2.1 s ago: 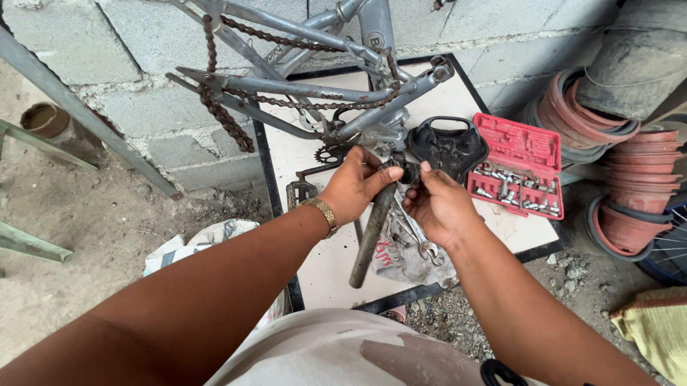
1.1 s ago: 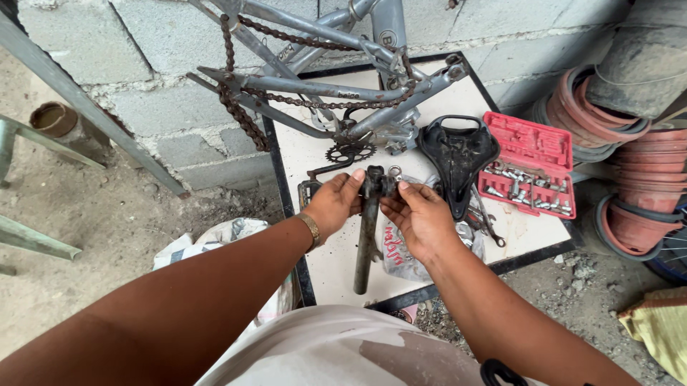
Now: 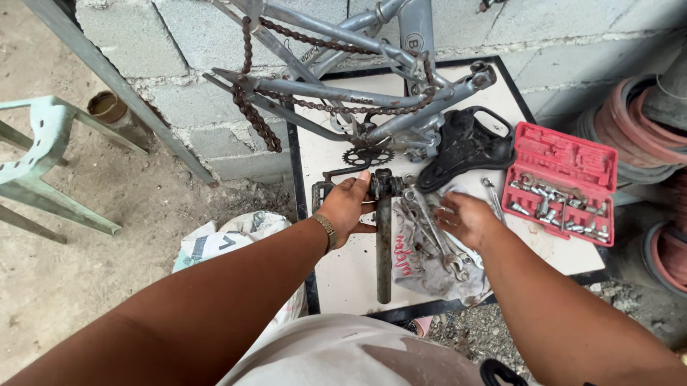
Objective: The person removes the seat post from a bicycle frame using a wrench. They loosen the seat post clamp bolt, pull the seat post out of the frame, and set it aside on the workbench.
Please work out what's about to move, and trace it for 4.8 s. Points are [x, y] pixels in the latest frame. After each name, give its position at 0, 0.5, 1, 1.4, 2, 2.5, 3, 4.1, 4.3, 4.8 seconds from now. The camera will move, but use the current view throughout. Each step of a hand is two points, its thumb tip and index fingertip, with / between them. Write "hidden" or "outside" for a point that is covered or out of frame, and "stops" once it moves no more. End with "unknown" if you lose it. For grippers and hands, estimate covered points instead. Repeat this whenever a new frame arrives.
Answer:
metal seat post with clamp: [383, 236] [399, 228] [405, 218] [439, 204] [451, 172] [538, 128] [512, 116] [486, 102] [485, 97] [500, 90]
long offset ring wrench: [495, 204] [500, 212] [517, 220] [537, 162] [539, 173] [623, 134] [632, 134] [609, 109] [615, 102] [606, 52]
left hand: [367, 173]/[368, 181] [377, 157]/[386, 170] [390, 144]/[400, 159] [421, 105]/[436, 119] [439, 45]/[458, 72] outside/[537, 35] outside/[558, 16] outside/[518, 4] outside/[512, 1] outside
right hand: [452, 197]/[448, 197] [502, 249]/[519, 246] [534, 225]/[540, 228] [549, 140]/[553, 132] [523, 89]/[511, 83] [602, 36]/[603, 42] [588, 50]/[565, 21] [600, 34]/[552, 37] [604, 46]/[550, 59] [574, 64]/[551, 105]

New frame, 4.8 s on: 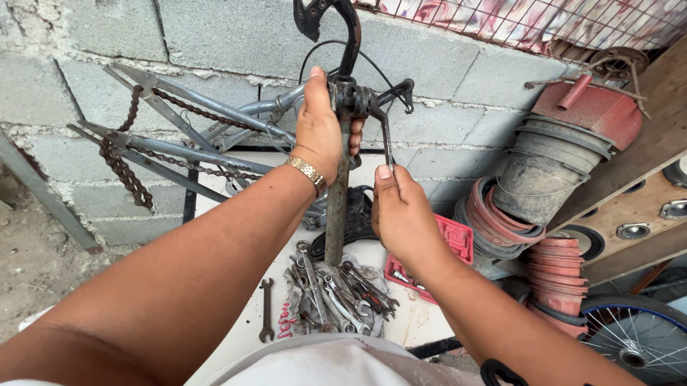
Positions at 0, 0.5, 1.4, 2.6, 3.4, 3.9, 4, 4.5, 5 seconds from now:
metal seat post with clamp: [339, 177] [355, 197] [304, 219] [299, 228] [295, 231] [314, 218] [300, 223] [309, 211] [334, 175]
long offset ring wrench: [389, 161] [411, 155] [431, 136] [416, 162] [390, 189] [377, 200] [387, 201] [402, 209] [380, 212]
left hand: [313, 66]/[360, 111] [343, 80]/[392, 113] [349, 112]/[355, 149] [350, 132]/[359, 182] [320, 121]/[321, 146] [330, 112]/[358, 156] [343, 124]/[365, 178] [344, 162]/[332, 199] [325, 140]/[322, 160]
right hand: [379, 165]/[373, 191] [401, 156]/[408, 161] [433, 140]/[426, 134] [409, 175]/[407, 162] [400, 195]/[393, 187] [372, 217]/[364, 215] [387, 220]/[383, 215] [414, 214]/[415, 204] [394, 221]/[387, 211]

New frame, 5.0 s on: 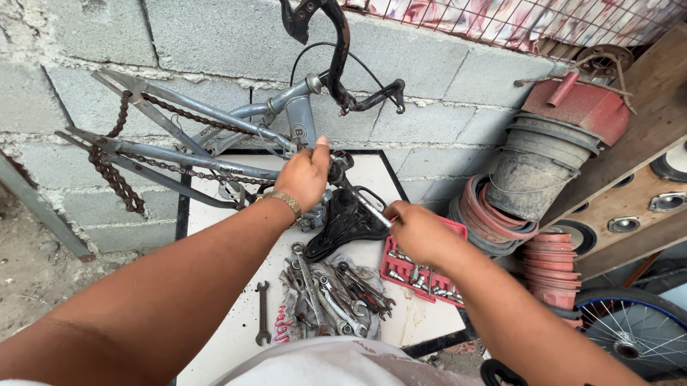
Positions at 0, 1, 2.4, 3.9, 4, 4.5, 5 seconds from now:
metal seat post with clamp: [331, 177] [303, 223] [324, 217] [305, 220] [314, 215] [299, 218] [329, 196]
long offset ring wrench: [377, 212] [398, 218] [372, 216] [370, 220] [369, 220] [399, 235] [408, 221]
left hand: [321, 142]/[318, 162] [355, 162]/[349, 208] [312, 117]/[343, 154] [300, 116]/[328, 153] [303, 115]/[333, 151] [356, 169]/[341, 215] [340, 160]/[327, 180]
right hand: [391, 220]/[384, 211] [400, 225]/[396, 216] [366, 238]/[359, 227] [365, 236]/[359, 232] [362, 238]/[356, 237] [399, 246]/[400, 238] [410, 232]/[412, 216]

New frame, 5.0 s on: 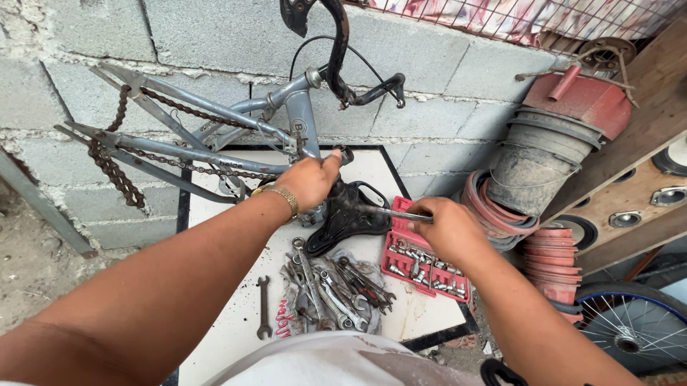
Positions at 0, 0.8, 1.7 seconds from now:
metal seat post with clamp: [331, 191] [307, 220] [305, 214]
long offset ring wrench: [409, 216] [386, 206] [419, 180]
left hand: [341, 154]/[328, 174] [346, 121]/[360, 174] [318, 110]/[349, 154]
right hand: [412, 227]/[413, 211] [383, 232]/[379, 226] [398, 203]/[391, 200]

